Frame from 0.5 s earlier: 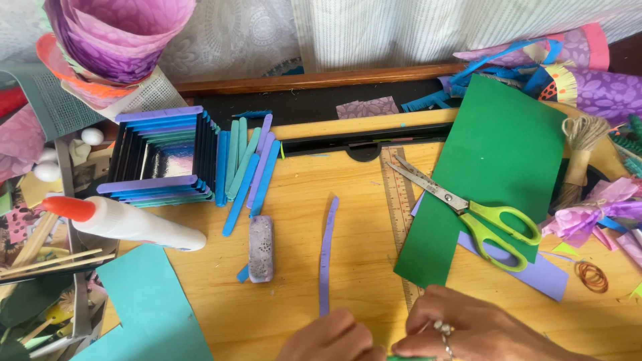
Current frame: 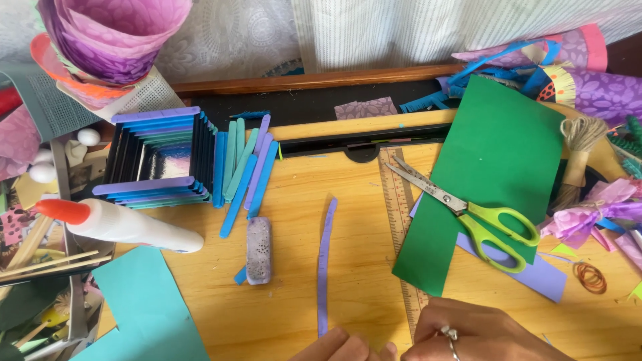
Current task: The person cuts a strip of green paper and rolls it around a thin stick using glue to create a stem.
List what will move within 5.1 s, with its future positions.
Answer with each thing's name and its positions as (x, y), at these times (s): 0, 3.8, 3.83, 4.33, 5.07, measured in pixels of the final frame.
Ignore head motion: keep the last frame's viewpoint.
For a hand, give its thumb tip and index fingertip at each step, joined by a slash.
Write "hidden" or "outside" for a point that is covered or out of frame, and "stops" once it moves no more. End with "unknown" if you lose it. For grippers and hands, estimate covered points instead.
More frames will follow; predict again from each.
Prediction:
left hand: (384, 349)/(389, 341) (378, 332)/(353, 359) (378, 332)/(353, 359) outside outside
right hand: outside (404, 358)/(403, 347) outside/(396, 345) outside/(412, 357) (405, 349)/(425, 352)

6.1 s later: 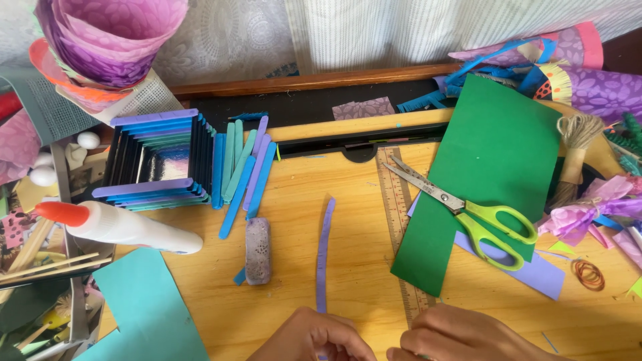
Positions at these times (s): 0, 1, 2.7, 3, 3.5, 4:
right hand: outside (406, 357)/(411, 358) (406, 356)/outside (405, 347)/outside (408, 341)/(408, 339) outside/(401, 359)

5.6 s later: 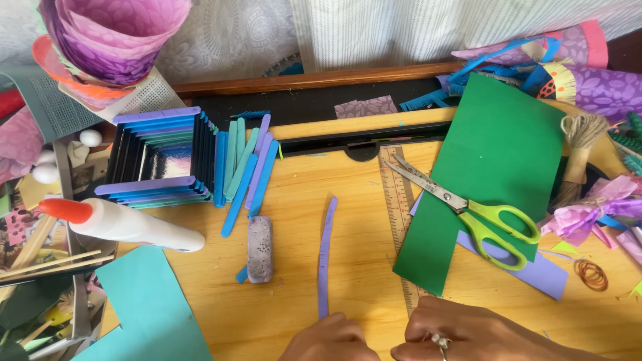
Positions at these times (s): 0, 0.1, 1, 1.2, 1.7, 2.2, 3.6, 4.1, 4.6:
right hand: (408, 356)/outside outside outside outside outside outside outside/(418, 360) outside (412, 339)/(391, 288)

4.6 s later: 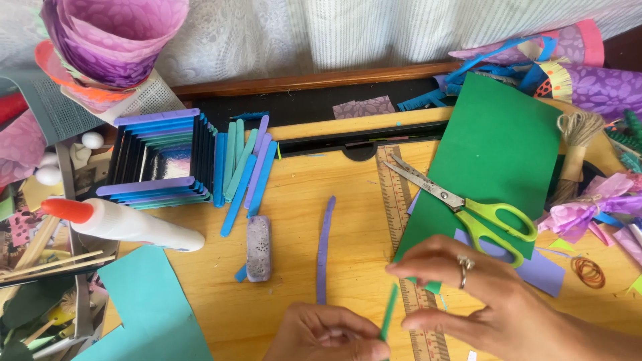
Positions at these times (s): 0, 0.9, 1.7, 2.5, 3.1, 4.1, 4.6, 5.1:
rolled green paper stem: hidden (362, 313) (368, 306) (364, 302) (362, 297) (364, 300) (360, 297) (350, 282)
white glue bottle with orange cap: (134, 225) (134, 225) (108, 151) (490, 276) (488, 283) (496, 285) (412, 179) (374, 179)
right hand: (408, 337)/(386, 286) (330, 256)/(312, 244) (136, 207)/(126, 148) (490, 317)/(451, 280) (471, 308)/(442, 296) (474, 315)/(446, 299) (412, 209)/(419, 162) (382, 208)/(395, 167)

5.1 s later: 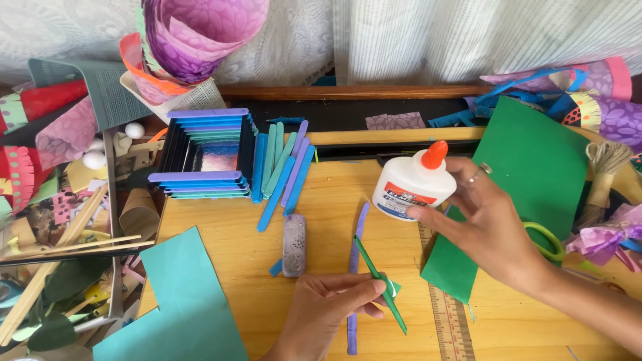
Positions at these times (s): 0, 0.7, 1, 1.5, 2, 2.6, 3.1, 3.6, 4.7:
rolled green paper stem: (381, 284) (387, 290) (389, 291) (389, 290) (391, 294) (393, 296) (384, 286) (384, 286) (385, 303)
left hand: (383, 286)/(387, 285) (392, 298)/(398, 294) (394, 300)/(401, 296) (393, 299)/(401, 290) (399, 306)/(402, 304) (403, 307)/(406, 312) (385, 291)/(390, 285) (387, 292)/(393, 290) (403, 319)/(406, 303)
right hand: (419, 214)/(435, 176) (414, 309)/(397, 305) (397, 295)/(419, 268) (416, 306)/(404, 302) (412, 309)/(401, 300) (407, 311)/(400, 289) (413, 298)/(403, 297) (405, 296)/(413, 284) unknown

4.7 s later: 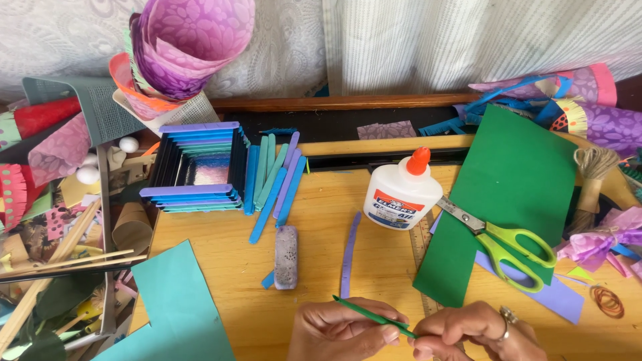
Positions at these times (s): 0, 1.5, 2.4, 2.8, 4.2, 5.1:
rolled green paper stem: (379, 319) (390, 325) (392, 321) (398, 323) (416, 333) (419, 341)
left hand: (397, 335)/(400, 319) (403, 345)/(393, 323) (403, 337)/(396, 329) (409, 349)/(408, 316) (415, 356)/(409, 344) outside/(407, 351)

